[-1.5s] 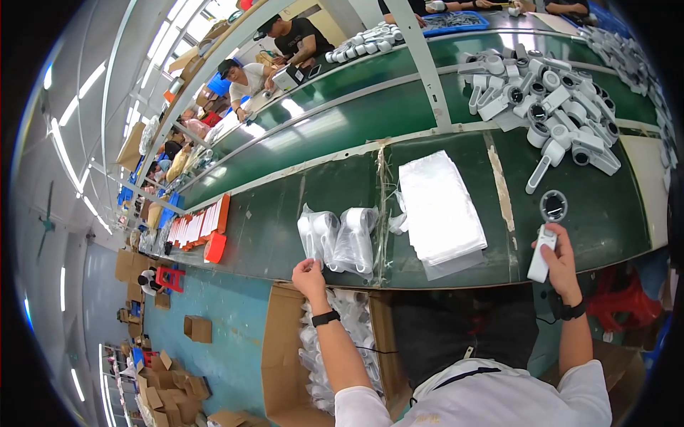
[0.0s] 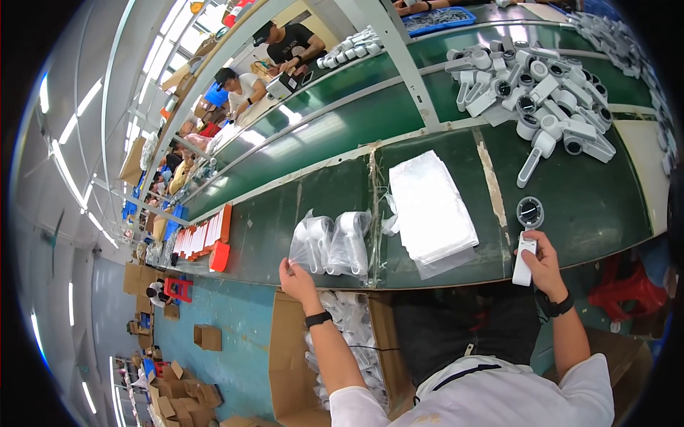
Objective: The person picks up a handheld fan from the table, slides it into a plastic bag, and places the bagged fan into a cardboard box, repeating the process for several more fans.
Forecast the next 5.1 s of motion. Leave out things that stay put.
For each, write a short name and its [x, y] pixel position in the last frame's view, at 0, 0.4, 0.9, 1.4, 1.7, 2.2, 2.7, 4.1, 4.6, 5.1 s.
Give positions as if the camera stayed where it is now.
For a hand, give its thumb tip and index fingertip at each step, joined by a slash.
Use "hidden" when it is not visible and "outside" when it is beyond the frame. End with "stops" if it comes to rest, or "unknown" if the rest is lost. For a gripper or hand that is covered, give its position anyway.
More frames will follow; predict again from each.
white handheld fan: [527, 236] [527, 234] [519, 251] [516, 253] [516, 255] [513, 256] [508, 252] [498, 218] [494, 275] [489, 266]
clear plastic bag: hidden hidden hidden hidden hidden [451, 249] [453, 257] [462, 249] [478, 240] [476, 242]
left hand: [293, 261]/[285, 258] [338, 256]/[330, 247] [452, 243]/[442, 230] [451, 261]/[450, 258] [446, 253]/[442, 246] [443, 247]/[442, 243] [418, 232]/[418, 226] [437, 241]/[438, 232] [464, 237]/[466, 232] [465, 242]/[465, 234]
right hand: [524, 253]/[523, 235] [523, 254]/[526, 233] [519, 277]/[534, 238] [513, 280]/[524, 244] [513, 281]/[524, 245] [512, 282]/[522, 246] [500, 284]/[502, 262] [488, 241]/[495, 223] [506, 287]/[501, 237] [489, 271]/[487, 243]

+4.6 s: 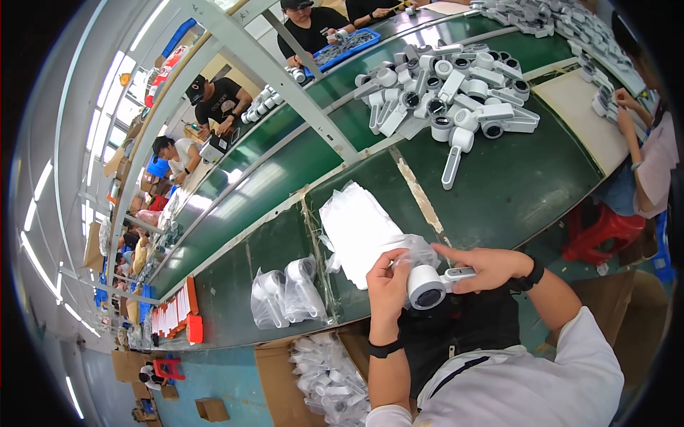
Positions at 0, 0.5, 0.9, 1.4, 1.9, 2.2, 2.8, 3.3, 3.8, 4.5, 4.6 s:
white handheld fan: [436, 284] [430, 276] [428, 255] [422, 245] [337, 282] [235, 339] [262, 307] stops
clear plastic bag: [410, 256] [409, 259] [405, 246] [416, 243] [345, 283] [236, 338] [261, 308] stops
white handheld fan: [456, 156] [456, 156] [456, 156] [456, 156] [456, 156] [456, 156] [456, 156] [456, 156] [458, 158] [448, 242] [443, 257]
clear plastic bag: hidden hidden hidden hidden hidden [409, 280] [411, 275] [401, 284] [290, 306] [361, 287] [347, 289]
left hand: [401, 256]/[403, 251] [403, 261]/[401, 253] [428, 267]/[425, 263] [419, 278]/[406, 264] [366, 300]/[360, 286] [262, 348]/[258, 349] [271, 326]/[258, 329] [378, 299]/[378, 297] [287, 315]/[282, 315] [330, 287]/[331, 286] [334, 290]/[336, 289]
right hand: [456, 289]/[438, 244] [436, 279]/[428, 253] [434, 263]/[429, 242] [431, 251]/[423, 239] [419, 271]/[415, 267] [436, 260]/[434, 248] [431, 278]/[435, 277] [428, 245]/[436, 243] [454, 167]/[462, 177] [429, 280]/[435, 250] [429, 292]/[432, 261]

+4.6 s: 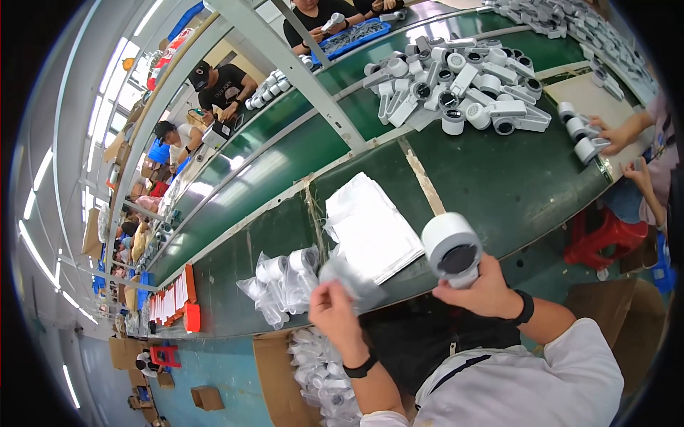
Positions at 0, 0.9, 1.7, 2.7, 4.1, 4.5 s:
white handheld fan: [454, 253] [432, 244] [425, 295] [421, 247] [261, 294] [261, 294]
clear plastic bag: [351, 282] [396, 280] [406, 276] [421, 249] [259, 294] [259, 294]
left hand: [338, 282]/[340, 282] [373, 280]/[377, 279] [402, 275]/[402, 275] [413, 283]/[403, 266] [258, 312]/[248, 318] [293, 295]/[269, 296]
right hand: [436, 289]/[441, 256] [421, 275]/[426, 258] [447, 300]/[422, 270] [432, 259]/[431, 227] [435, 271]/[435, 269] [435, 271]/[435, 269]

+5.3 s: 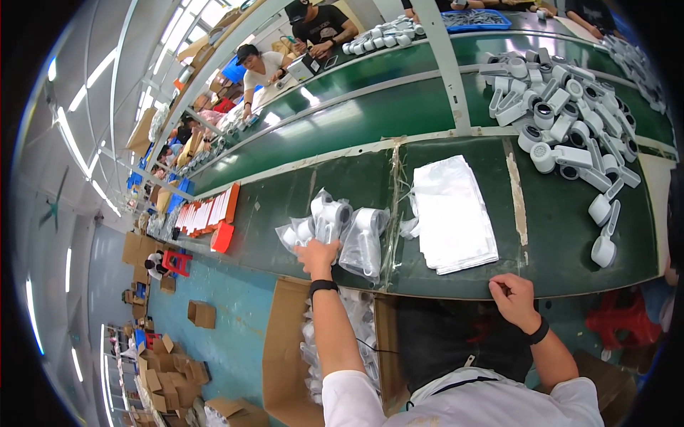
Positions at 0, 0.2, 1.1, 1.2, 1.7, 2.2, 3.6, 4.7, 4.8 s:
white handheld fan in plastic bag: [322, 217] [320, 216] [310, 378] [326, 382] hidden hidden hidden hidden hidden
white handheld fan in plastic bag: [336, 222] [333, 223] [322, 379] [339, 382] hidden hidden hidden hidden hidden
white handheld fan in plastic bag: [364, 242] [364, 242] [364, 242] [364, 242] [364, 242] [364, 242] [336, 392] hidden hidden
white handheld fan: [293, 238] [293, 237] [313, 398] [326, 401] hidden hidden hidden hidden hidden
clear plastic bag: [292, 238] [293, 237] [312, 398] [325, 401] hidden hidden hidden hidden hidden
white handheld fan: [308, 232] [307, 231] [317, 390] [331, 394] hidden hidden hidden hidden hidden
clear plastic bag: [307, 231] [305, 230] [316, 390] [330, 393] hidden hidden hidden hidden hidden
left hand: [336, 243]/[315, 244] [333, 242]/[313, 244] [337, 386]/[325, 397] [352, 390]/[340, 401] [368, 388]/[359, 395] [356, 269]/[323, 254] [347, 403]/[345, 405] [424, 246]/[425, 235] [430, 238]/[429, 227]
right hand: [493, 284]/[494, 282] [496, 283]/[497, 281] [503, 277]/[504, 274] [507, 273]/[507, 270] [502, 274]/[503, 271] [493, 284]/[495, 283] [503, 279]/[504, 277] [619, 237]/[615, 223] [617, 237]/[613, 223]

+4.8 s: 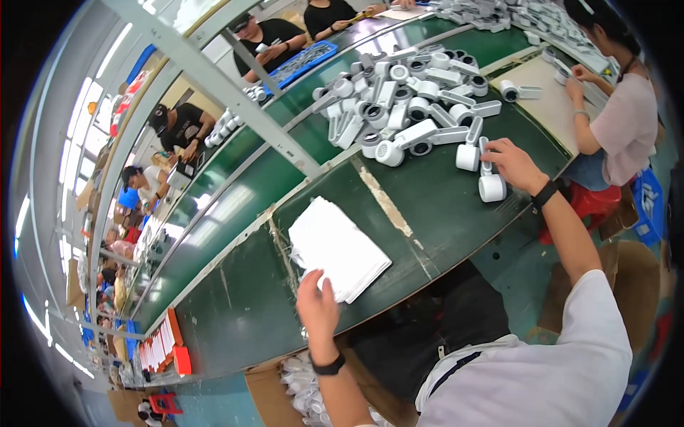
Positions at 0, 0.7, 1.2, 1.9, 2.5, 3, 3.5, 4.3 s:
white handheld fan: [489, 176] [456, 214] [433, 245] [418, 255] [387, 235] [407, 230] [410, 286] [404, 244]
clear plastic bag: hidden hidden [339, 262] [348, 265] [370, 272] [383, 278] [389, 275] [405, 250]
left hand: [324, 281]/[319, 273] [344, 259]/[340, 260] [332, 258]/[329, 254] [343, 265]/[338, 259] [353, 275]/[352, 267] [360, 272]/[362, 270] [380, 270]/[381, 266] [427, 293]/[426, 288]
right hand: [501, 164]/[488, 157] [473, 222]/[474, 205] [447, 252]/[449, 241] [431, 279]/[427, 259] [386, 270]/[388, 246] [407, 265]/[409, 242] [431, 288]/[399, 260] [404, 256]/[397, 237]

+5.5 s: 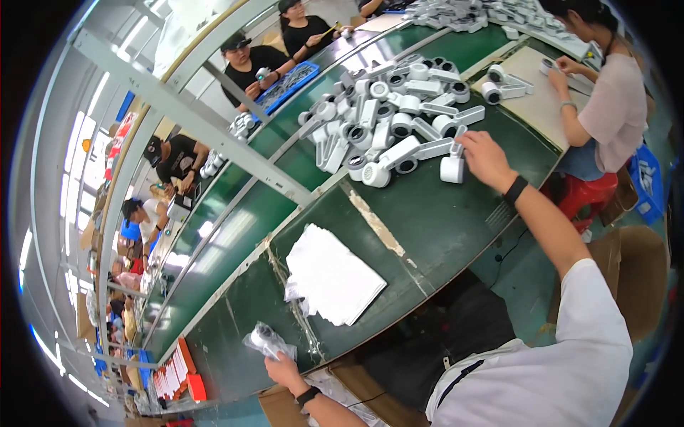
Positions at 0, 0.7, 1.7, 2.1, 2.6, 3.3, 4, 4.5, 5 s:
white handheld fan: [454, 160] [444, 177] [366, 265] [373, 256] [369, 261] [395, 319] [378, 281] [378, 277] [308, 337]
clear plastic bag: hidden [330, 284] [370, 302] [363, 300] [364, 300] [373, 296] [366, 281] [382, 280] [324, 334]
left hand: [280, 352]/[267, 358] [338, 283]/[335, 283] [359, 292]/[363, 288] [344, 298]/[349, 294] [348, 299]/[347, 293] [360, 292]/[362, 288] [384, 295]/[378, 289] [388, 311]/[371, 299] [335, 349]/[323, 333]
right hand: [469, 151]/[457, 139] [466, 181]/[460, 168] [372, 301]/[371, 273] [377, 289]/[377, 266] [385, 285]/[383, 262] [416, 317]/[384, 287] [400, 295]/[389, 268] [389, 293]/[380, 276] [381, 306]/[377, 302]

